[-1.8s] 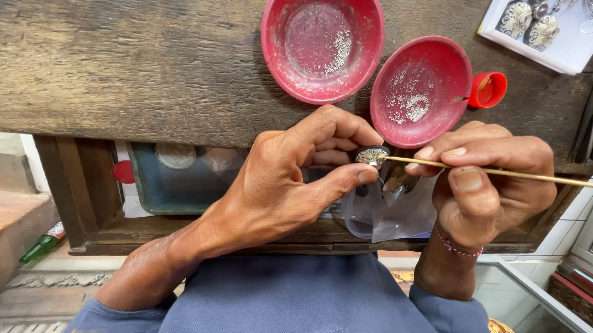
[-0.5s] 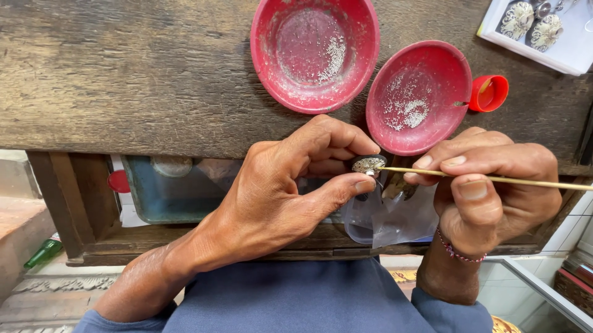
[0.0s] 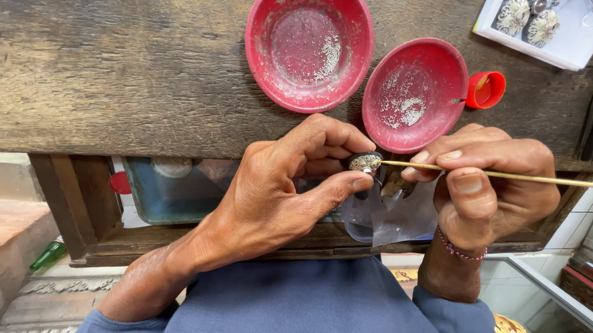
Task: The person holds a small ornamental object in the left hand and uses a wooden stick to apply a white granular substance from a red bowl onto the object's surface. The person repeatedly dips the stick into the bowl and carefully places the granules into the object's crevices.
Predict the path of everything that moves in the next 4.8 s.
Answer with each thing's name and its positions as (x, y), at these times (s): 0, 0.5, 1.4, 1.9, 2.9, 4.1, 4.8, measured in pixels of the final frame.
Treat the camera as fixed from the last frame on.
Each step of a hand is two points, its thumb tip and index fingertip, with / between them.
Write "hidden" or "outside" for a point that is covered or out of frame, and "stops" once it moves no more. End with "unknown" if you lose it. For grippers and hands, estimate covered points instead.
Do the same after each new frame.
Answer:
thin wooden stick: (487, 173) (486, 174) (487, 177) (487, 178) (483, 176) (483, 178) (590, 173)
right hand: (461, 164)/(449, 158) (464, 162)/(452, 156) (459, 163)/(441, 157) (460, 165)/(440, 158) (457, 162)/(439, 157) (459, 164)/(438, 160) (559, 144)/(529, 134)

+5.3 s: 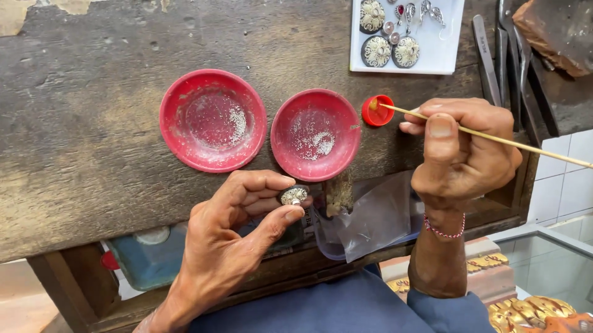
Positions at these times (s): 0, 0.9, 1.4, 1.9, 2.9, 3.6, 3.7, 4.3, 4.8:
thin wooden stick: (485, 136) (482, 135) (482, 133) (485, 133) (390, 210) (393, 206) (393, 206) stops
right hand: (445, 113)/(441, 112) (434, 110)/(433, 110) (435, 111)/(431, 108) (444, 114)/(440, 111) (358, 198)/(360, 189) (356, 195)/(351, 189) stops

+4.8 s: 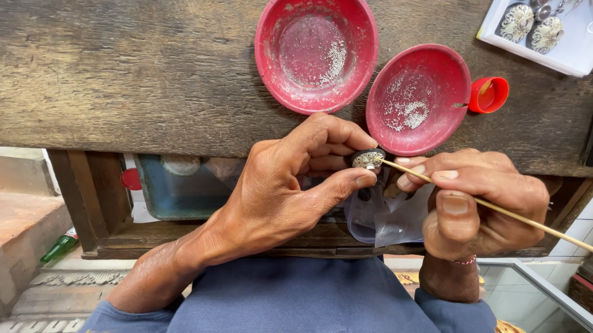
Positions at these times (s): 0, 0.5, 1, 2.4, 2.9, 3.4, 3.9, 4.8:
thin wooden stick: (487, 204) (486, 204) (524, 186) (504, 158) (515, 163) (570, 205) (571, 204) outside
right hand: (453, 181)/(439, 176) (451, 180)/(436, 177) (499, 166)/(480, 156) (479, 138)/(475, 140) (483, 139)/(471, 139) (496, 158)/(492, 151) (540, 168)/(533, 154) outside

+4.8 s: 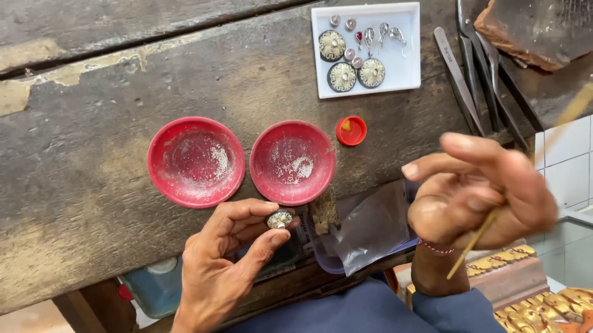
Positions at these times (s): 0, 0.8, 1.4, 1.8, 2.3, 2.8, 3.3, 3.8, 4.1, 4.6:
thin wooden stick: (521, 178) (422, 152) (419, 155) (403, 161) (381, 161) (381, 157) (388, 166) (331, 187) (360, 207) (387, 194)
right hand: (492, 195)/(516, 158) (403, 150)/(402, 125) (401, 152)/(398, 124) (386, 159)/(383, 129) (356, 159)/(360, 138) (363, 156)/(364, 132) (377, 163)/(375, 126) (314, 181)/(309, 154) (345, 176)/(312, 173) (349, 170)/(349, 156)

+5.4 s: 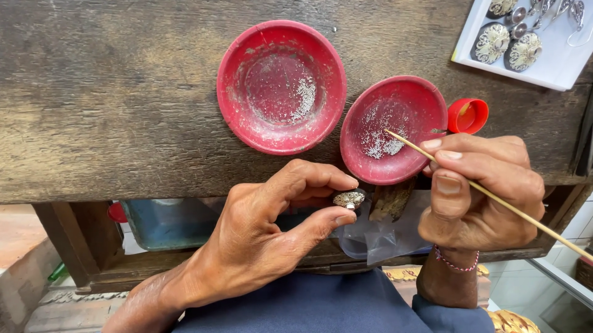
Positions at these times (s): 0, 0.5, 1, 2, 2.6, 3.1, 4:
thin wooden stick: (490, 195) (488, 193) (489, 203) (467, 222) (463, 219) stops
left hand: (350, 219)/(350, 183) (349, 221)/(350, 184) (349, 219)/(346, 184) (347, 225)/(342, 192) stops
right hand: (448, 166)/(447, 160) (444, 165)/(445, 161) (462, 184)/(461, 175) (442, 215)/(439, 196) (437, 212)/(435, 195) stops

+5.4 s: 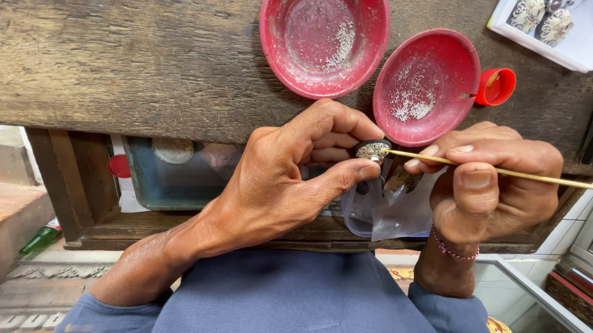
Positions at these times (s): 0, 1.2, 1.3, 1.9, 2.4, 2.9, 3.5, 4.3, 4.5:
thin wooden stick: (491, 169) (490, 168) (490, 168) (486, 165) (489, 168) (502, 167) (502, 157) (506, 158) (504, 161)
left hand: (375, 172)/(377, 134) (375, 174)/(375, 135) (375, 173)/(376, 136) (374, 171)/(376, 134) (375, 172)/(377, 135) (380, 177)/(382, 143) (378, 180)/(381, 147) (379, 180)/(382, 146) (380, 174)/(379, 139)
right hand: (471, 158)/(461, 152) (480, 160)/(479, 149) (477, 159)/(474, 150) (473, 154)/(466, 147) (480, 157)/(473, 149) (481, 156)/(470, 146) (484, 149)/(467, 139) (496, 148)/(467, 143) (492, 155)/(469, 145)

